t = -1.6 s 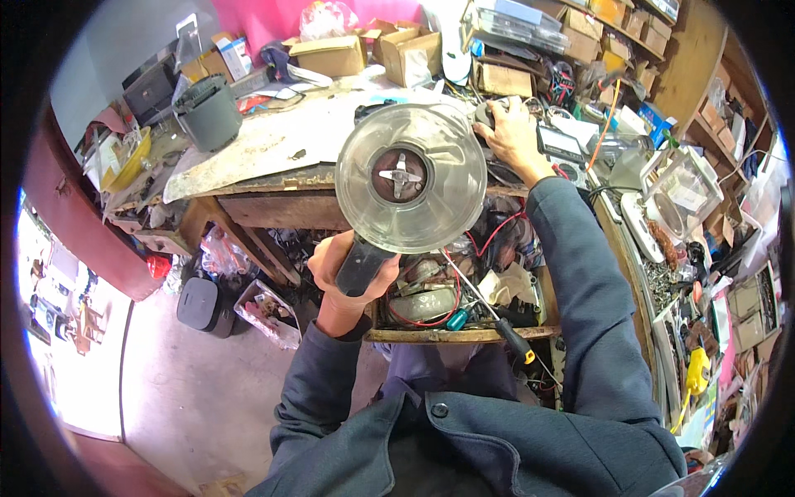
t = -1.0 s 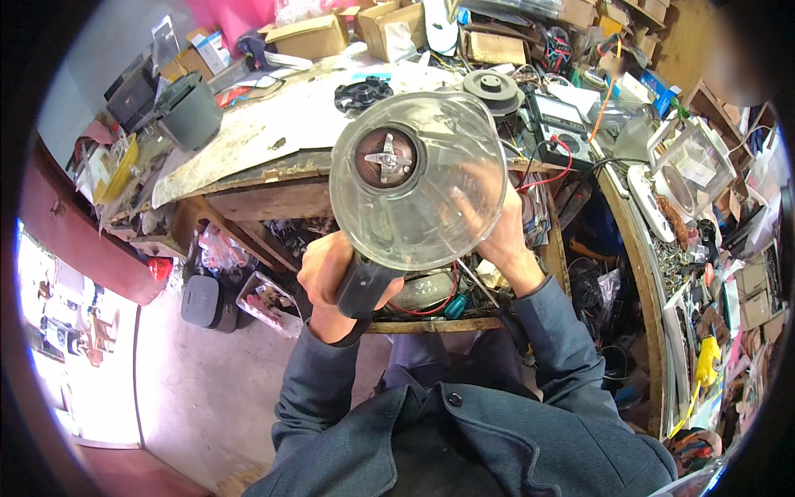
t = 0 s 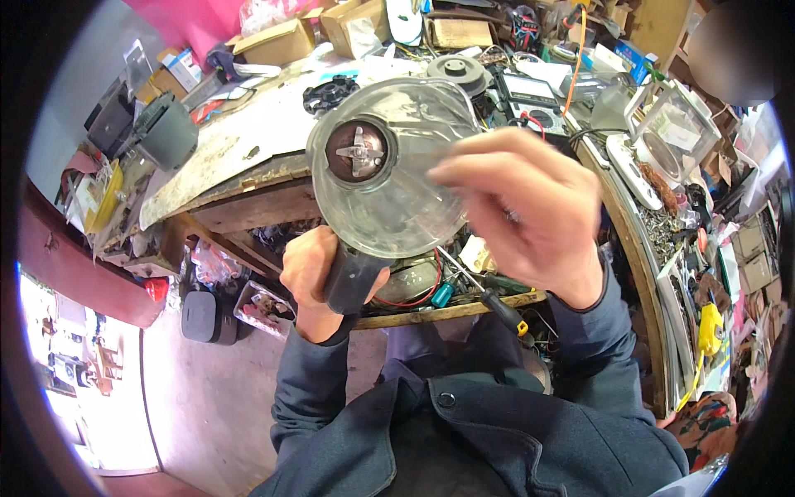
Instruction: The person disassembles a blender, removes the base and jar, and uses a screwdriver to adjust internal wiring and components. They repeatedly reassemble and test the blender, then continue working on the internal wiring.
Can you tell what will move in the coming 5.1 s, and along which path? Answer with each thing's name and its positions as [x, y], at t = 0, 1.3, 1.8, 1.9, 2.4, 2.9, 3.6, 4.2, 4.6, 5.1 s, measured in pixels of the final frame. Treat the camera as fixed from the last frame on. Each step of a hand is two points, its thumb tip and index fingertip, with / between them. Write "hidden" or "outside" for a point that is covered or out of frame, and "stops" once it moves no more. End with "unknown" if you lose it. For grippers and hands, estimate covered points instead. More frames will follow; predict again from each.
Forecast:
clear blender jar with black handle and base: [385, 166] [347, 157] [337, 155] [340, 154] [399, 158] [402, 156] [373, 115] [326, 99] [305, 96] [273, 99]
left hand: [383, 253]/[344, 237] [356, 256]/[316, 237] [330, 245]/[283, 229] [335, 246]/[287, 228] [384, 261]/[356, 221] [383, 252]/[354, 215] [353, 192]/[311, 186] [267, 74]/[265, 103] [229, 60]/[232, 92] [196, 80]/[202, 107]
right hand: [475, 186]/[450, 168] [393, 227]/[390, 207] [480, 233]/[476, 231] [475, 240]/[471, 237] [473, 253]/[473, 248] stops

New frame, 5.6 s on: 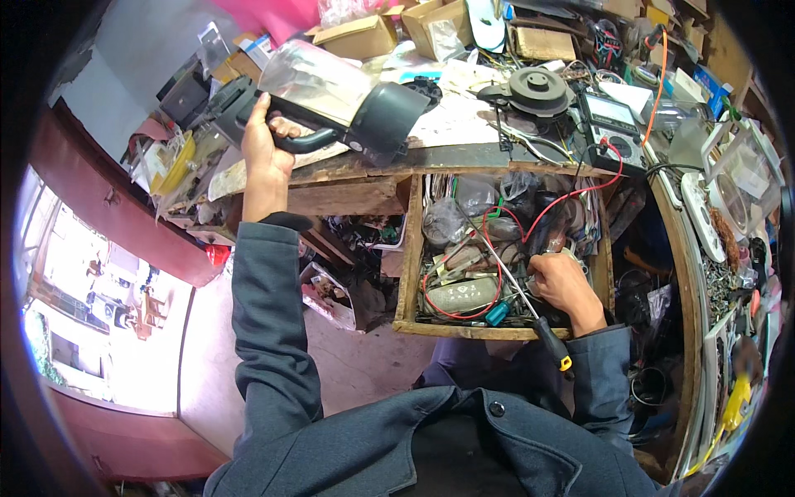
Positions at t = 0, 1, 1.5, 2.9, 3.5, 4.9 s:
clear blender jar with black handle and base: [333, 102] [340, 105] [335, 105] [334, 113] [341, 120] [343, 128]
left hand: [265, 91]/[268, 113] [267, 104]/[277, 125] [263, 106]/[275, 129] [272, 117]/[271, 132] [285, 126]/[279, 143] [366, 162]/[303, 130]
right hand: [538, 277]/[537, 271] [406, 135]/[420, 153] [406, 139]/[422, 154] [535, 260]/[535, 255] [528, 268]/[530, 262] [538, 276]/[543, 272]

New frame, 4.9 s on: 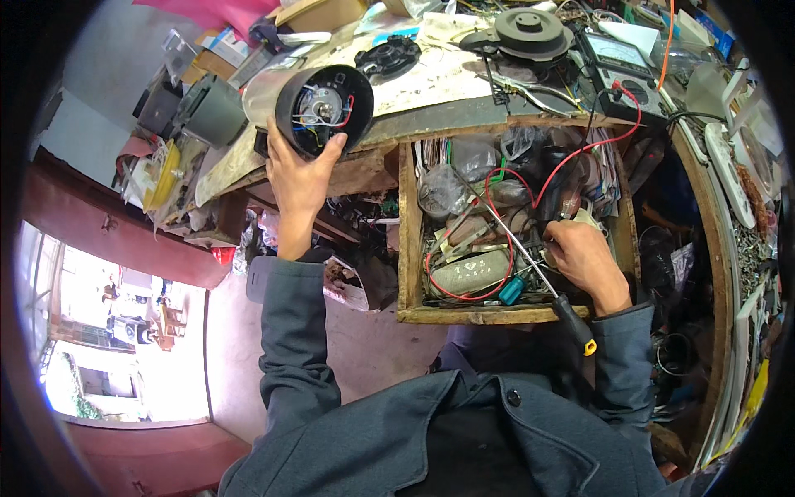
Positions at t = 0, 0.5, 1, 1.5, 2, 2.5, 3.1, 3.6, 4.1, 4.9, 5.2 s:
left hand: [342, 140]/[268, 119] [337, 145]/[268, 118] [326, 142]/[273, 104] [331, 143]/[278, 112] [337, 146]/[280, 117] [344, 150]/[277, 114] stops

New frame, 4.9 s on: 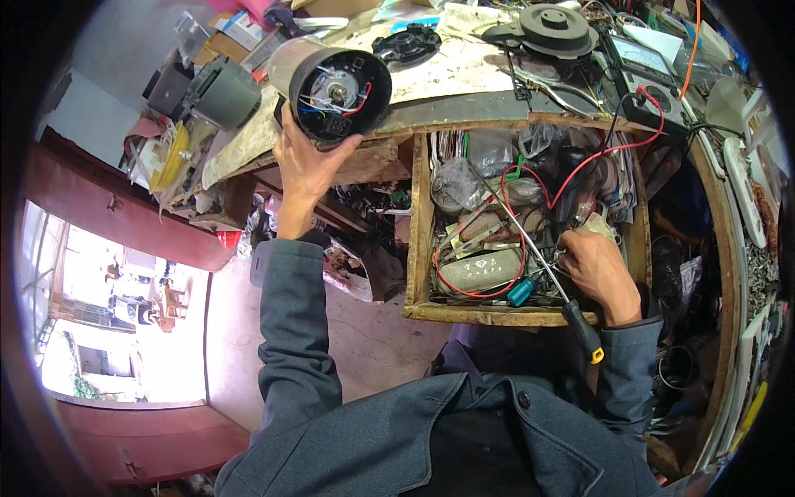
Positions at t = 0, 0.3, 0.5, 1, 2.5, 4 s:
left hand: [358, 139]/[288, 100] [357, 138]/[288, 99] [359, 139]/[288, 100] [358, 138]/[288, 99] [358, 139]/[292, 101] [312, 135]/[296, 115]

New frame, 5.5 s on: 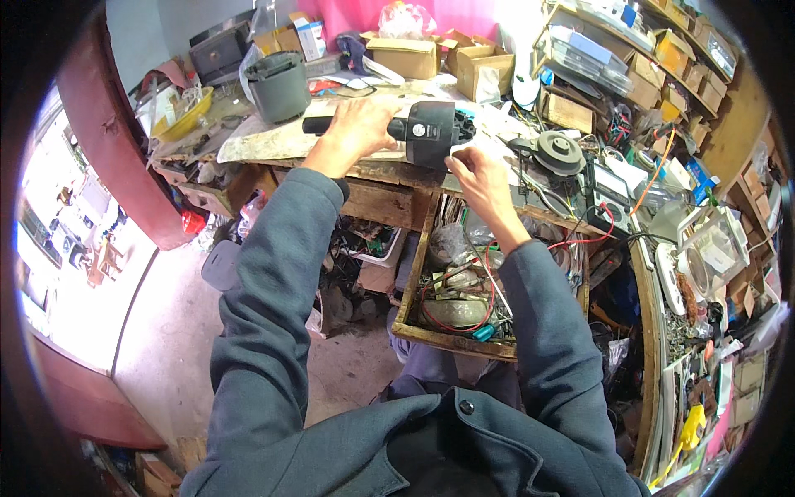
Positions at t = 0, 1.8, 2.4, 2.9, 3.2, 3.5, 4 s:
clear blender jar with black handle and base: [395, 132] [390, 127] [394, 126] [441, 125] [464, 149] [490, 156] [504, 157]
left hand: [392, 144]/[399, 105] [389, 106]/[362, 98] [336, 99]/[328, 96] [520, 177]/[466, 140] [548, 222]/[503, 180] [561, 237]/[530, 201] [557, 232]/[547, 208]
right hand: [448, 159]/[455, 159] [535, 292]/[535, 286] [522, 294]/[521, 288] [528, 303]/[526, 296] [528, 303]/[526, 297] [526, 299]/[527, 293] [525, 298]/[525, 285]

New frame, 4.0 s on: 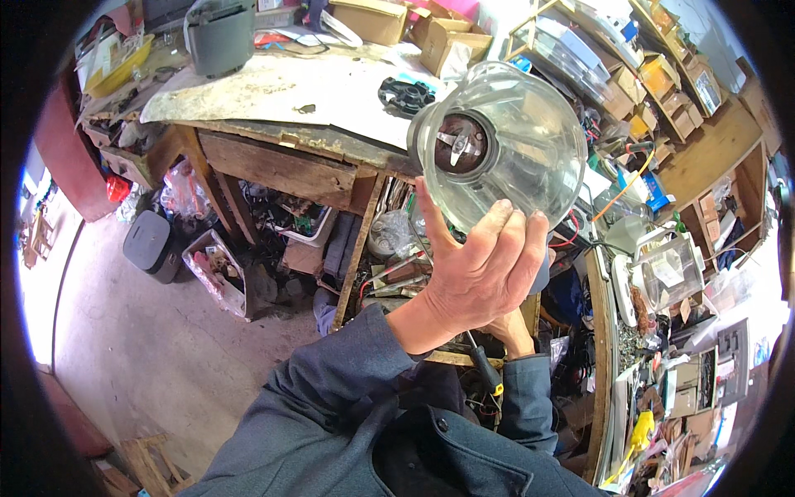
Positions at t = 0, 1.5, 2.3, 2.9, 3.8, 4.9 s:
clear blender jar with black handle and base: [491, 149] [462, 133] [438, 106] [417, 93] [402, 95] [410, 94]
left hand: [541, 247]/[536, 220] [506, 235]/[497, 186] [376, 86]/[369, 44] [346, 54]/[352, 27] [321, 76]/[331, 40] [325, 74]/[335, 38]
right hand: [472, 296]/[472, 282] [473, 303]/[471, 298] [472, 303]/[470, 297] [472, 302]/[474, 300] stops

